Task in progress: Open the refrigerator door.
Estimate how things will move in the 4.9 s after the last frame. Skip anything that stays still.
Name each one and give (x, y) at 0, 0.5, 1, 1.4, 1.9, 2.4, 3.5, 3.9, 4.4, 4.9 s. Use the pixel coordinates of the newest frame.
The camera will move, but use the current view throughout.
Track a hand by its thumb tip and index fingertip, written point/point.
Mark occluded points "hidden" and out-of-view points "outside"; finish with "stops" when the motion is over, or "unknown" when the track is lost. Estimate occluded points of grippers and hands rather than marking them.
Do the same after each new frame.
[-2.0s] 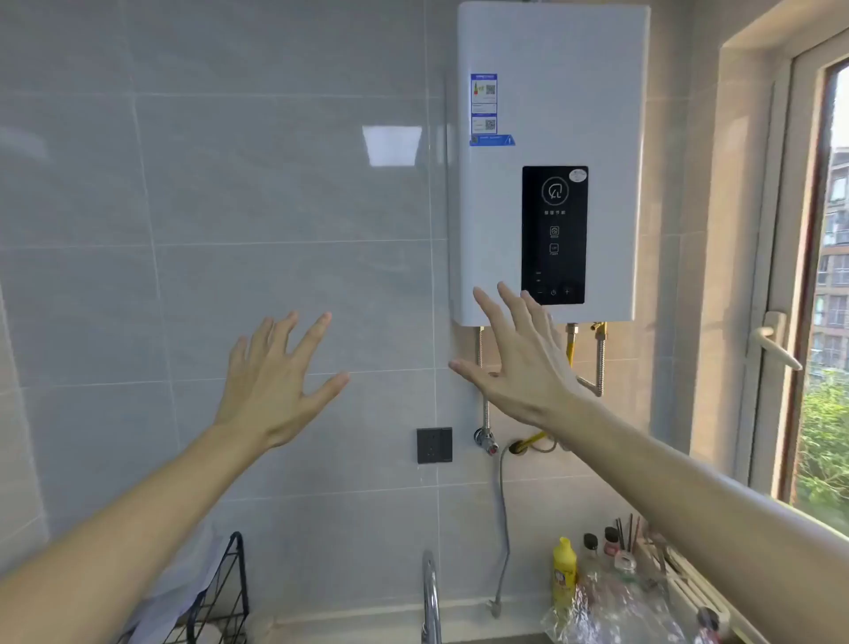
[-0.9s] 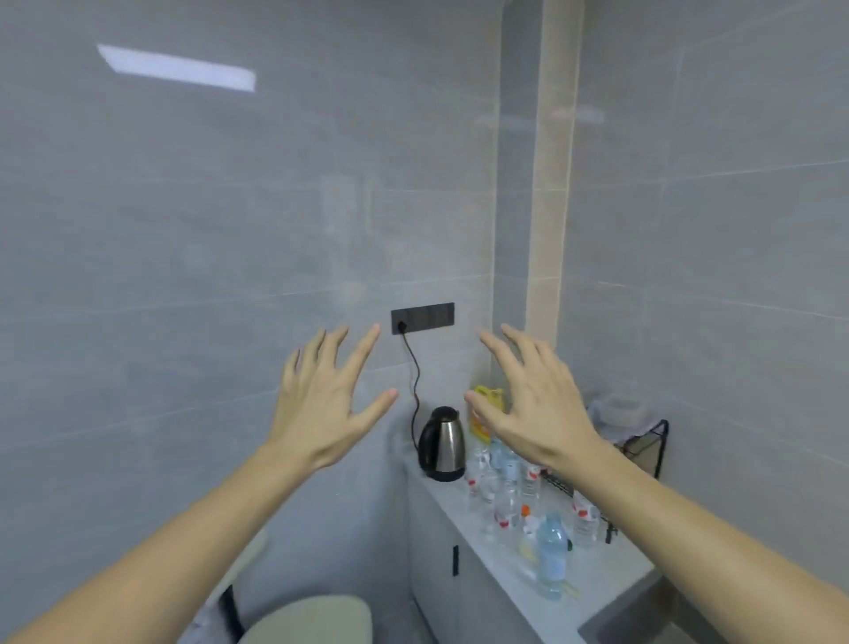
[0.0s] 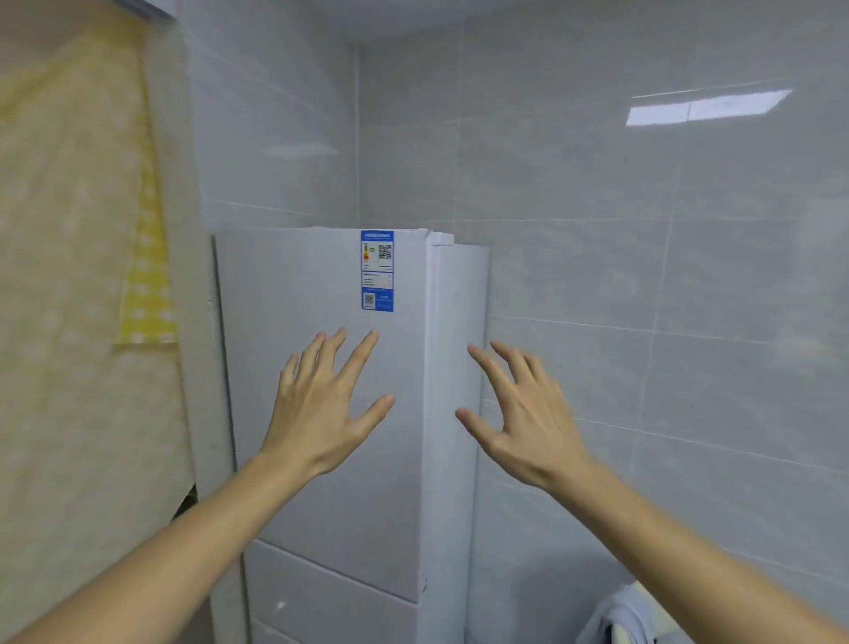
white refrigerator door: (325, 412) (325, 412) (325, 412) (354, 360) (332, 372) (220, 410) (401, 525) (395, 532) (274, 551) (274, 551)
left hand: (387, 392)/(366, 328) (254, 375)/(232, 333) (223, 386)/(213, 375) (240, 382)/(235, 384) (207, 389)/(214, 395) (96, 462)/(105, 415) outside outside (276, 590)/(316, 548) (97, 477)/(125, 440)
right hand: (461, 405)/(476, 346) (285, 370)/(288, 330) (243, 351)/(239, 330) (228, 345)/(227, 326) (194, 348)/(197, 336) (67, 397)/(67, 354) (484, 460)/(614, 349) (506, 464)/(638, 349) (278, 440)/(289, 400) (145, 436)/(166, 401)

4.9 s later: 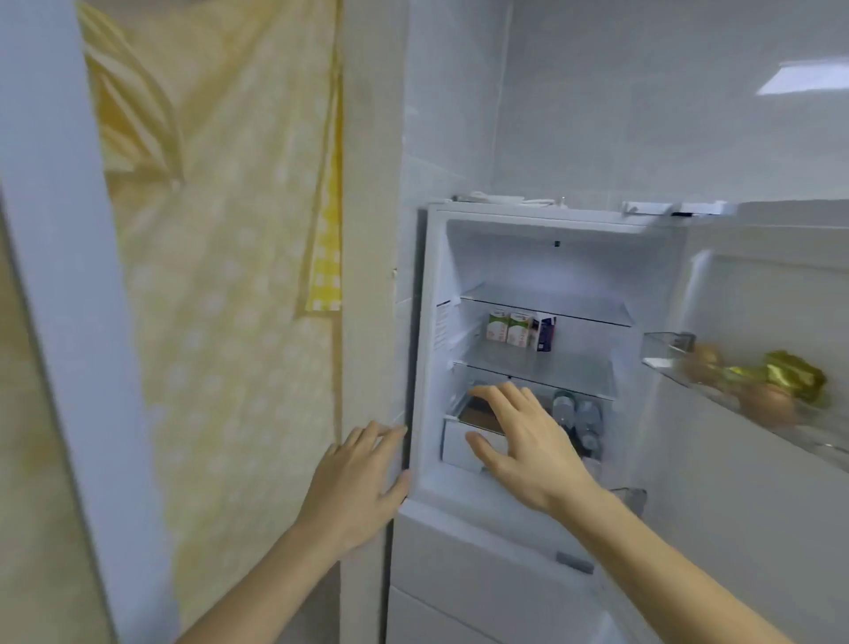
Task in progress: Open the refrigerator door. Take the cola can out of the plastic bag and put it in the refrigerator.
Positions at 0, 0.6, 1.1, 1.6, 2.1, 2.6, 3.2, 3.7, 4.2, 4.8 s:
left hand: (407, 466)/(406, 424) outside unknown
right hand: (470, 427)/(472, 387) outside unknown

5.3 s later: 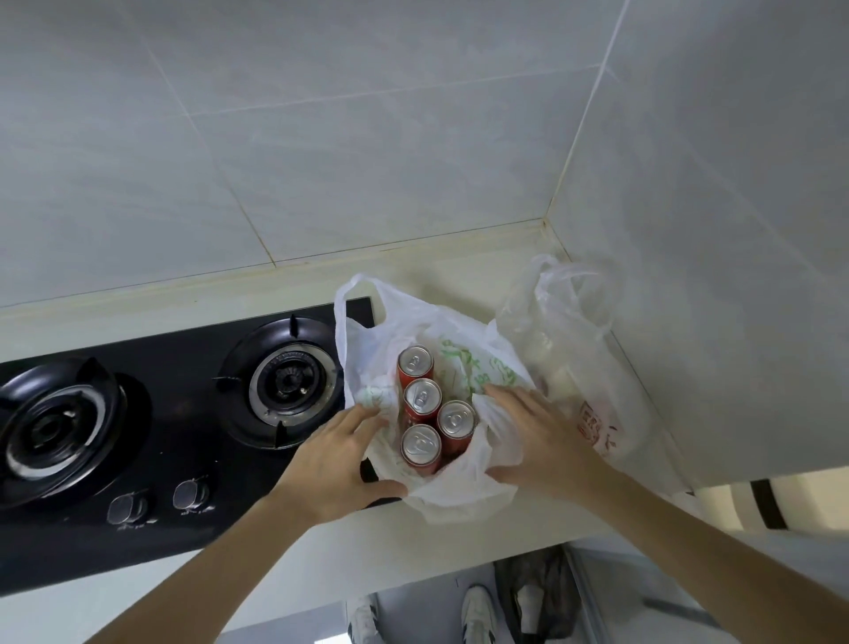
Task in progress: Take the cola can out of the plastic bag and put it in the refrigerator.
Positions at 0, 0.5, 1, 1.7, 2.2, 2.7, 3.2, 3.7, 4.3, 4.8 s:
red cola can: (422, 450) (422, 450) (422, 450) (422, 450) (422, 450) (422, 450) (440, 440) (436, 433) (724, 419) hidden
red cola can: (456, 426) (456, 426) (456, 426) (456, 426) (456, 426) (456, 426) (466, 408) (480, 403) outside hidden
left hand: (408, 486)/(389, 420) (404, 487)/(375, 475) (399, 482)/(386, 452) (402, 433)/(397, 345) (393, 446)/(388, 361) (422, 451)/(413, 407) (470, 449)/(428, 425) (468, 448)/(438, 423) (781, 453)/(773, 343) unknown
right hand: (482, 471)/(484, 385) (482, 490)/(474, 419) (522, 442)/(491, 381) (481, 448)/(463, 376) (517, 427)/(482, 347) (487, 432)/(468, 379) (465, 437)/(456, 385) (471, 429)/(475, 384) (830, 477)/outside unknown

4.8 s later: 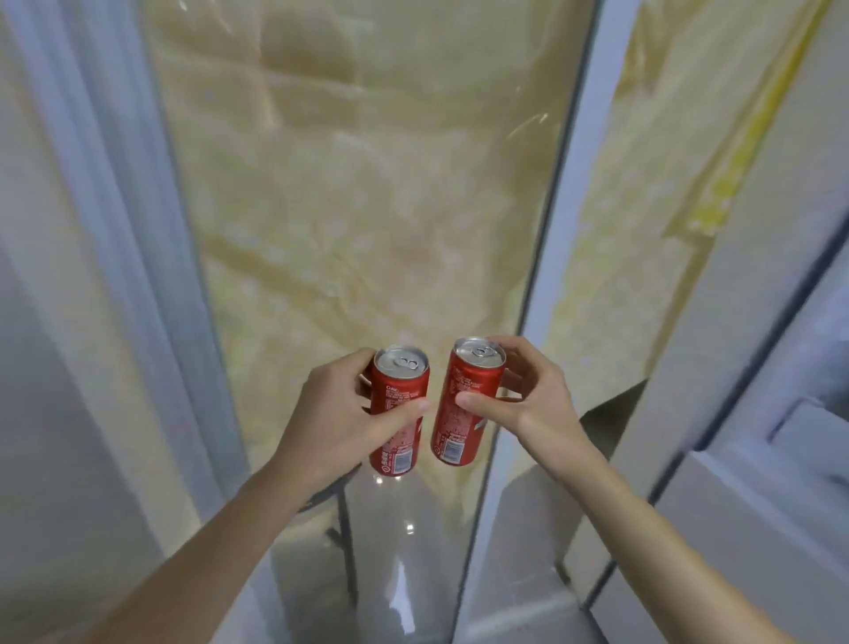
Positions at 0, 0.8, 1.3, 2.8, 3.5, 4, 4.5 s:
red cola can: (398, 410) outside outside outside outside outside outside
red cola can: (467, 401) outside outside outside outside outside outside
left hand: (428, 405)/(404, 377) outside outside outside outside outside outside
right hand: (455, 398)/(478, 351) outside outside outside outside outside outside

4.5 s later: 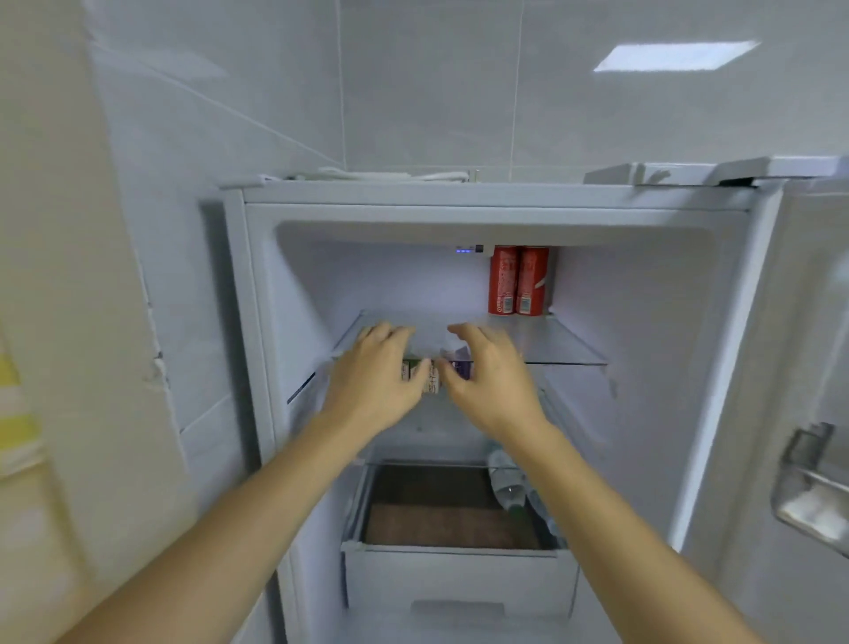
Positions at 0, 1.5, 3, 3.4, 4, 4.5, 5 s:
red cola can: hidden hidden hidden hidden hidden outside (451, 318)
red cola can: hidden hidden hidden hidden hidden outside (378, 333)

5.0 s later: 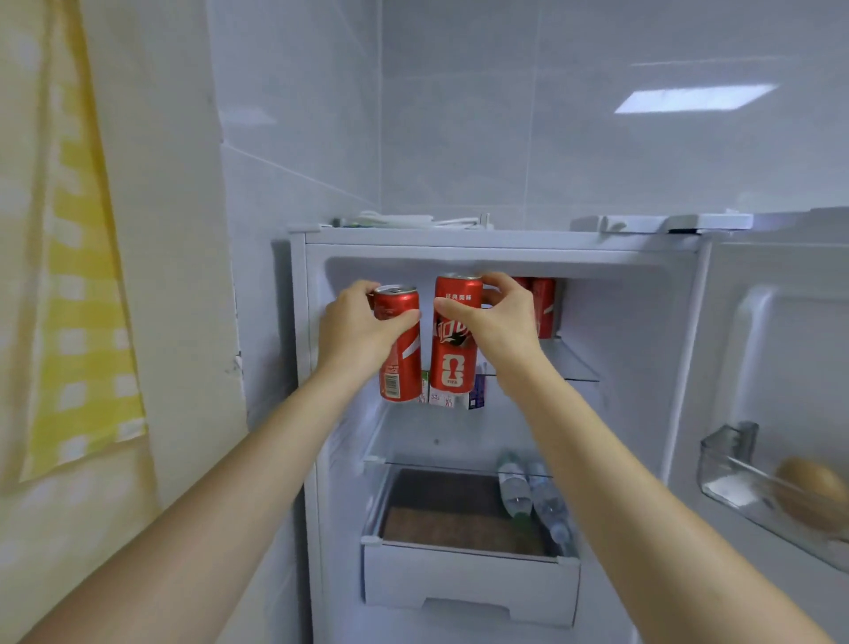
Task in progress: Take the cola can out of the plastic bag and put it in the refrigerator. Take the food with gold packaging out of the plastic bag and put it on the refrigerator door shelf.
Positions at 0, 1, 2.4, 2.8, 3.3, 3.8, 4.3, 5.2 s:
red cola can: (455, 333) (436, 318) (442, 310) (442, 302) (438, 303) hidden hidden hidden
red cola can: (398, 343) (403, 316) (421, 304) (417, 299) (414, 302) hidden hidden hidden
left hand: (421, 309)/(388, 291) (422, 291)/(404, 290) (431, 309)/(403, 293) (427, 321)/(402, 299) (417, 368)/(409, 336) outside unknown
right hand: (436, 299)/(471, 276) (421, 300)/(437, 287) (431, 308)/(447, 297) (431, 323)/(453, 313) (428, 369)/(433, 360) outside unknown

